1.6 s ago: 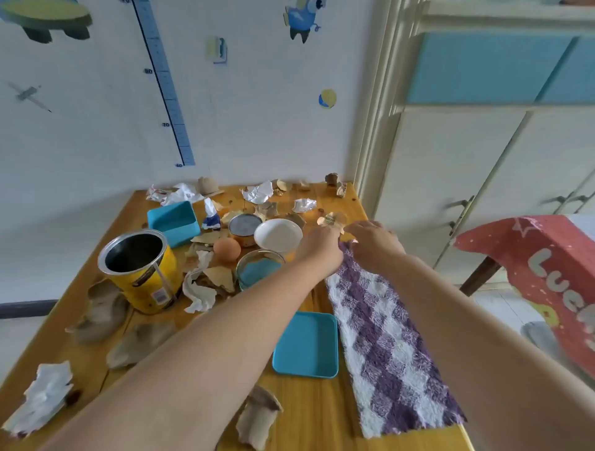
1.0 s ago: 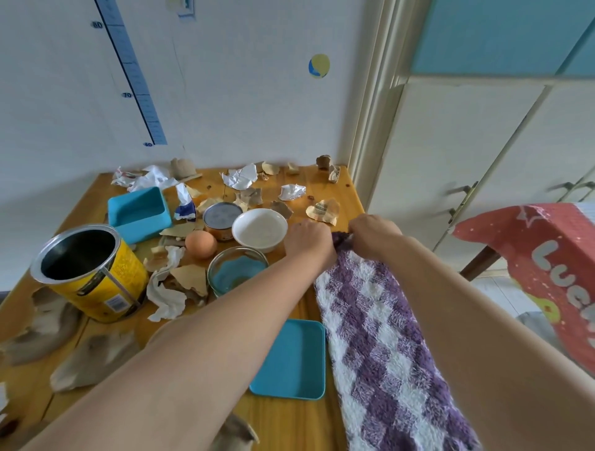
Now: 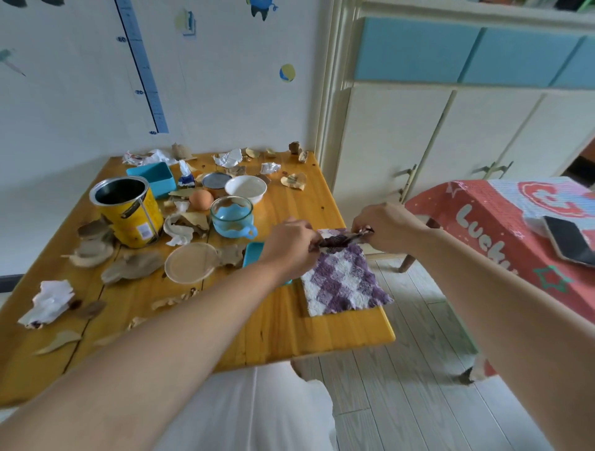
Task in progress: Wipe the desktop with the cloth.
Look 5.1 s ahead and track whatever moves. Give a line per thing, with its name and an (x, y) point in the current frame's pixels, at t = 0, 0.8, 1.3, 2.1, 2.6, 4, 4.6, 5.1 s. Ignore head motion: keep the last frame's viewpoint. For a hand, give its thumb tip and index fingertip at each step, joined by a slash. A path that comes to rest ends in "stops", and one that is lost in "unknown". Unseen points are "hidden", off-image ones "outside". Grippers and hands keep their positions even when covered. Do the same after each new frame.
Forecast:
purple and white checked cloth: (342, 274) (335, 272) (329, 271) (326, 235) (320, 194) (301, 163) (266, 173) (247, 153)
small white paper wad: (270, 168) (270, 168) (270, 168) (270, 168) (270, 168) (270, 168) (232, 172) (231, 175)
brown cardboard lump: (294, 147) (294, 147) (294, 147) (294, 147) (294, 147) (278, 149) (243, 168) hidden
left hand: (316, 244)/(319, 244) (307, 313)/(316, 307) (258, 253)/(257, 241) (227, 210)/(226, 207) (239, 142)/(240, 139) (204, 121)/(207, 123) (183, 126)/(188, 130) (168, 123)/(174, 130)
right hand: (357, 233)/(350, 229) (359, 280)/(354, 284) (313, 270)/(322, 249) (335, 224)/(338, 218) (324, 191)/(327, 187) (303, 156)/(301, 147) (264, 166)/(248, 163) (254, 143)/(240, 138)

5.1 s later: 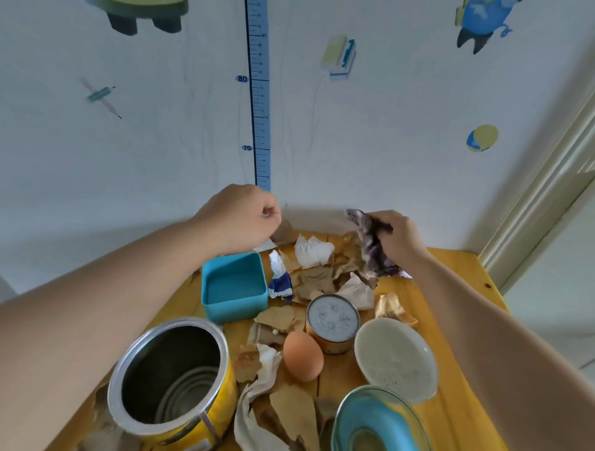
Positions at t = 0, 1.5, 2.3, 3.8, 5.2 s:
purple and white checked cloth: (372, 244) (287, 230) (312, 282) (218, 251) (295, 276)
blue plastic box: (234, 285) (234, 285) (234, 285) (234, 285) (194, 338)
crumpled white paper: (313, 251) (313, 251) (304, 304) (309, 304) hidden
crumpled white tissue: (238, 239) (238, 239) (250, 270) (259, 271) (275, 313)
egg carton fragment: (284, 232) (270, 231) hidden hidden hidden
left hand: (278, 207)/(282, 215) (217, 226)/(228, 219) (193, 224)/(204, 233) (174, 221)/(190, 230) (199, 220)/(218, 237)
right hand: (386, 231)/(364, 219) (298, 213)/(265, 204) (303, 262)/(269, 275) (245, 249)/(211, 251) (316, 269)/(278, 266)

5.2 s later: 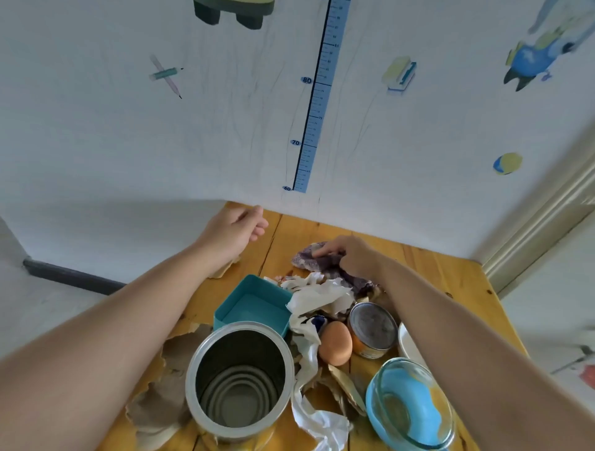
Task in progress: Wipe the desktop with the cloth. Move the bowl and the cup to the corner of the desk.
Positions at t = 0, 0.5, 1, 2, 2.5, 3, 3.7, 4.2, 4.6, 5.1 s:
purple and white checked cloth: (327, 265) (408, 248) (363, 268) (435, 302) (456, 294) (509, 369) outside outside stops
brown egg: (335, 343) (335, 343) (335, 343) (335, 343) (335, 343) (335, 343) (333, 344) (332, 344) (345, 316) (440, 363)
crumpled white tissue: (316, 295) (325, 304) stops
left hand: (261, 204)/(270, 221) (316, 208)/(321, 218) (335, 214)/(322, 227) (374, 225)/(374, 233) (400, 229)/(400, 239) (454, 276)/(449, 279) (405, 330)/(413, 324) (356, 294)/(359, 277) (340, 289)/(343, 276) (391, 319)/(388, 302)
right hand: (348, 261)/(312, 254) (426, 241)/(403, 220) (368, 265)/(367, 271) (452, 306)/(427, 282) (486, 297)/(459, 268) (538, 355)/(508, 333) (535, 419)/(495, 387) (336, 345)/(328, 321) (341, 328)/(343, 300) (447, 367)/(436, 345)

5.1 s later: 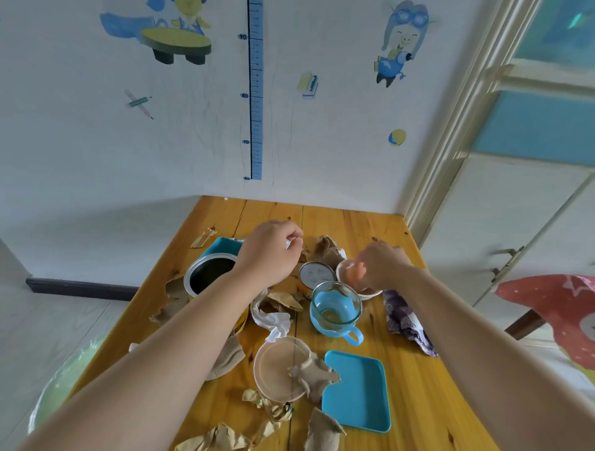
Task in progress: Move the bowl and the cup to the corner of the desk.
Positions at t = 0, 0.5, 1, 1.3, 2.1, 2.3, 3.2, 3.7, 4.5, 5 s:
brown egg: (355, 273) (356, 276) (359, 271) (374, 237) (371, 216) (374, 211) (379, 212) stops
small white bowl: (356, 280) (356, 279) (359, 274) (371, 237) (369, 218) (371, 213) (380, 215) stops
glass cup with blue handle: (336, 310) (336, 310) (336, 310) (336, 310) (336, 310) (336, 310) (336, 310) (336, 310) (345, 294) (353, 222)
left hand: (299, 234)/(302, 228) (303, 231)/(306, 235) (314, 224)/(317, 228) (321, 224)/(324, 230) (327, 220)/(330, 226) (330, 223)/(332, 230) (314, 252)/(324, 253) (296, 286)/(300, 276) (299, 273)/(305, 265) (309, 245)/(317, 238)
right hand: (357, 272)/(353, 263) (365, 308)/(340, 256) (365, 295)/(345, 249) (371, 255)/(365, 213) (367, 230)/(372, 200) (371, 225)/(375, 197) (362, 275)/(354, 258) (363, 309)/(363, 317) (377, 304)/(373, 316) (375, 232)/(370, 236)

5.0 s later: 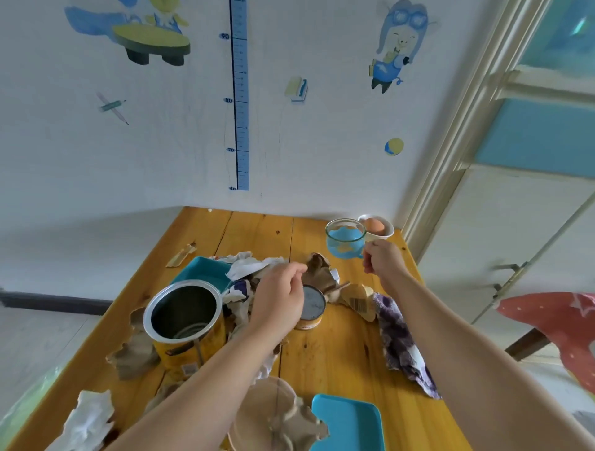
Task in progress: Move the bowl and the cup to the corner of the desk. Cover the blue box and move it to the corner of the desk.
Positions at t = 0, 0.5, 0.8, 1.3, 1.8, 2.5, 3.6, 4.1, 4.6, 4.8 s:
glass cup with blue handle: (346, 239) (337, 227) stops
blue square lid: (349, 425) (349, 425) (349, 425) (349, 425) (347, 424) (327, 288) (280, 249) (276, 249) (288, 245) (289, 243)
blue plastic box: (203, 272) (203, 272) (203, 272) (203, 272) (203, 272) (203, 272) (203, 272) (211, 268) (207, 248) (220, 235)
left hand: (295, 268)/(304, 260) (303, 271)/(297, 241) (303, 274)/(299, 245) (304, 308)/(308, 301) (290, 352)/(294, 338) (276, 287)/(273, 296) (178, 255)/(174, 261) (198, 265)/(192, 255) (217, 228)/(197, 211) (233, 216)/(208, 198)
right hand: (370, 250)/(364, 255) (354, 244)/(349, 241) (358, 229)/(361, 226) (331, 268)/(331, 271) (327, 393)/(328, 385) (352, 265)/(354, 268) (292, 259)/(293, 255) (284, 258)/(288, 255) (299, 255)/(298, 251) (303, 253)/(300, 251)

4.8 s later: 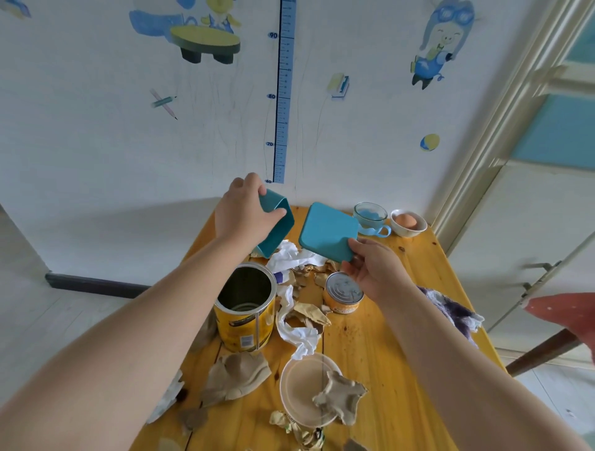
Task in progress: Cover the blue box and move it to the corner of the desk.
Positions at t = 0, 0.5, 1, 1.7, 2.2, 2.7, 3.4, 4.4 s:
blue square lid: (329, 232) (342, 210) (339, 219) (339, 222) (333, 219) (322, 189) (322, 215) (328, 202)
blue plastic box: (275, 221) (314, 234) (331, 244) (341, 245) (333, 237) (323, 200) (322, 223) (328, 211)
left hand: (283, 205)/(260, 188) (305, 185)/(299, 203) (309, 187)/(314, 207) (319, 197)/(328, 210) (320, 193)/(323, 195) (309, 190)/(305, 195) (314, 216)/(304, 219) (322, 212)/(318, 203)
right hand: (346, 241)/(344, 239) (359, 220)/(357, 222) (354, 224)/(359, 226) (366, 214)/(358, 211) (353, 216)/(346, 209) (336, 191)/(336, 190) (335, 224)/(334, 225) (340, 213)/(339, 210)

